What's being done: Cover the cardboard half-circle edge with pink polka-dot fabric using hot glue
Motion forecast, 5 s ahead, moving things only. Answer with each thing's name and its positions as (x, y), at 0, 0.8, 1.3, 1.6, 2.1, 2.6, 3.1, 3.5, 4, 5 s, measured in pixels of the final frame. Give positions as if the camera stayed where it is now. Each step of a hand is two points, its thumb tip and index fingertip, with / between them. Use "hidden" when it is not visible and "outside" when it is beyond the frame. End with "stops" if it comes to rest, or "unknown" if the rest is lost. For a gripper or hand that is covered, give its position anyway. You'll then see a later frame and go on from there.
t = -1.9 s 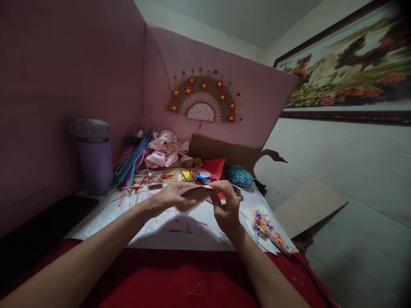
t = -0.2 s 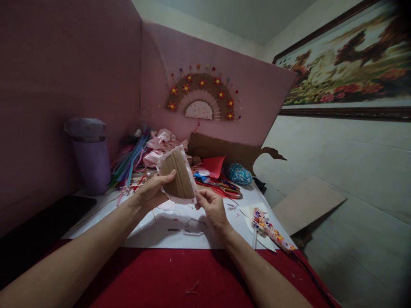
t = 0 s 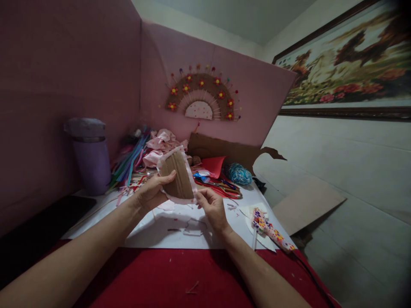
cardboard half-circle with pink polka-dot fabric: (178, 175) (181, 180) (178, 178) (183, 180) (189, 190) (189, 193) (192, 194) (193, 193) (190, 199) (190, 193)
left hand: (178, 173)/(180, 169) (184, 178)/(188, 175) (181, 176)/(185, 172) (184, 179)/(186, 174) (190, 190)/(195, 185) (191, 192)/(195, 187) (190, 186)/(197, 181) (184, 175)/(198, 178) (175, 165)/(196, 181) (193, 192)/(195, 186)
right hand: (196, 191)/(195, 198) (197, 196)/(194, 193) (198, 201)/(189, 189) (204, 190)/(200, 189) (198, 194)/(195, 185) (197, 192)/(195, 195) (198, 192)/(195, 188) (199, 191)/(196, 189) (195, 203)/(190, 199) (201, 189)/(198, 200)

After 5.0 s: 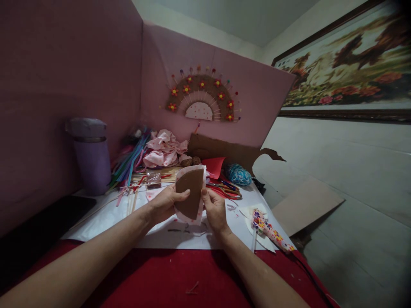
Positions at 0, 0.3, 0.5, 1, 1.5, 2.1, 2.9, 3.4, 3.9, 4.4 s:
cardboard half-circle with pink polka-dot fabric: (190, 193) (188, 194) (188, 197) (184, 186) (185, 182) (185, 182) (191, 196) (191, 201) stops
left hand: (193, 192)/(196, 186) (192, 192)/(194, 183) (190, 193)/(193, 187) (186, 182)/(188, 176) (188, 191)/(191, 179) (188, 187)/(191, 174) (193, 197)/(197, 186) (195, 199)/(199, 192) (196, 200)/(201, 189) (196, 200)/(201, 188)
right hand: (201, 190)/(198, 201) (195, 194)/(196, 199) (194, 194)/(196, 201) (206, 186)/(197, 198) (190, 198)/(196, 202) (193, 198)/(197, 204) (207, 187)/(205, 185) (208, 187)/(206, 190) (209, 188)/(207, 191) (208, 192)/(201, 188)

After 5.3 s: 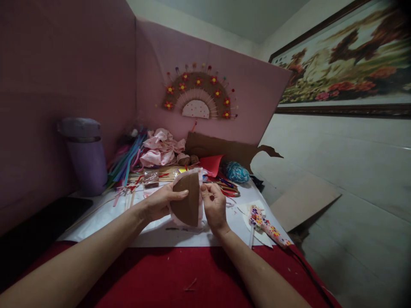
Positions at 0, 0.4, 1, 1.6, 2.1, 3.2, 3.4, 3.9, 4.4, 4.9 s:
cardboard half-circle with pink polka-dot fabric: (187, 198) (187, 199) (186, 198) (183, 190) (182, 188) (181, 189) (182, 189) (219, 185) (239, 199) (240, 203)
left hand: (191, 194)/(194, 181) (191, 195)/(195, 181) (189, 192)/(194, 182) (187, 186)/(190, 176) (186, 182)/(188, 170) (186, 183)/(186, 170) (187, 184)/(187, 174) (223, 177)/(222, 169) (242, 193)/(239, 187) (240, 197)/(239, 191)
right hand: (203, 185)/(200, 189) (203, 188)/(200, 193) (213, 183)/(208, 187) (260, 206)/(256, 200) (263, 227)/(260, 220) (267, 230)/(265, 222) (269, 230)/(266, 222) (267, 229)/(264, 222) (267, 230)/(264, 224) (272, 232)/(267, 226)

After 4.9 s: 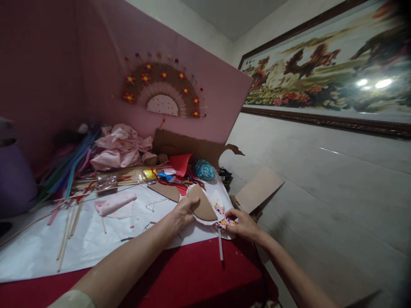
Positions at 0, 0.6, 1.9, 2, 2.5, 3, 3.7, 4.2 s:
cardboard half-circle with pink polka-dot fabric: (202, 204) (201, 204) (155, 198) (151, 199) (136, 200) (140, 206) (143, 208) (143, 208)
floral-patterned hot glue gun: (225, 221) (244, 206) (226, 201) (227, 198) (179, 198) (171, 194) stops
left hand: (202, 199)/(202, 193) (202, 199)/(199, 192) (160, 192)/(161, 181) (155, 192)/(159, 184) (138, 194)/(143, 181) (142, 200)/(151, 183) stops
right hand: (227, 226)/(225, 221) (244, 206)/(239, 205) (217, 204)/(216, 210) (217, 202)/(217, 206) (172, 207)/(168, 213) (160, 201)/(160, 225) (162, 201)/(165, 226) (160, 203)/(166, 230)

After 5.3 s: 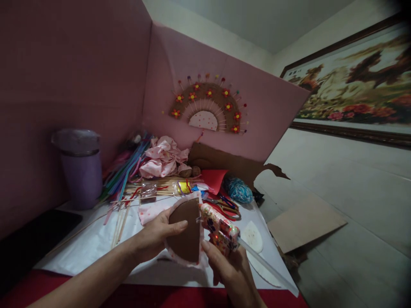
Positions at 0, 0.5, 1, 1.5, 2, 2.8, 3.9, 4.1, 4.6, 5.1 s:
cardboard half-circle with pink polka-dot fabric: (185, 229) (187, 233) stops
floral-patterned hot glue gun: (220, 230) (222, 227) (221, 234) (221, 237) (223, 237) (222, 231) (221, 238) (223, 240) (222, 244) (223, 249)
right hand: (204, 240)/(199, 240) (206, 235)/(202, 245) (206, 241)/(205, 258) (204, 244)/(204, 265) (205, 244)/(206, 269) (205, 237)/(207, 260) (205, 247)/(207, 273) (206, 247)/(207, 275) (204, 250)/(211, 276) (205, 259)/(203, 271)

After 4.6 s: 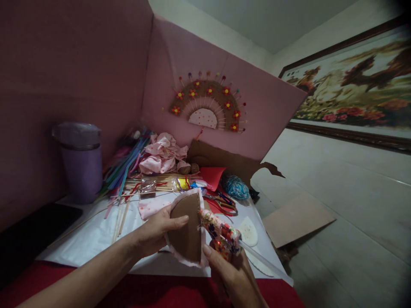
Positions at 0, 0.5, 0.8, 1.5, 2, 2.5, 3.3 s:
floral-patterned hot glue gun: (221, 235) (222, 240) (224, 240) (222, 238) (222, 245) (222, 241) (223, 240)
right hand: (204, 241)/(211, 265) (205, 249)/(203, 261) (207, 252)/(203, 250) (204, 247)/(207, 263) (205, 253)/(200, 254) (203, 250)/(199, 254) (206, 247)/(206, 268)

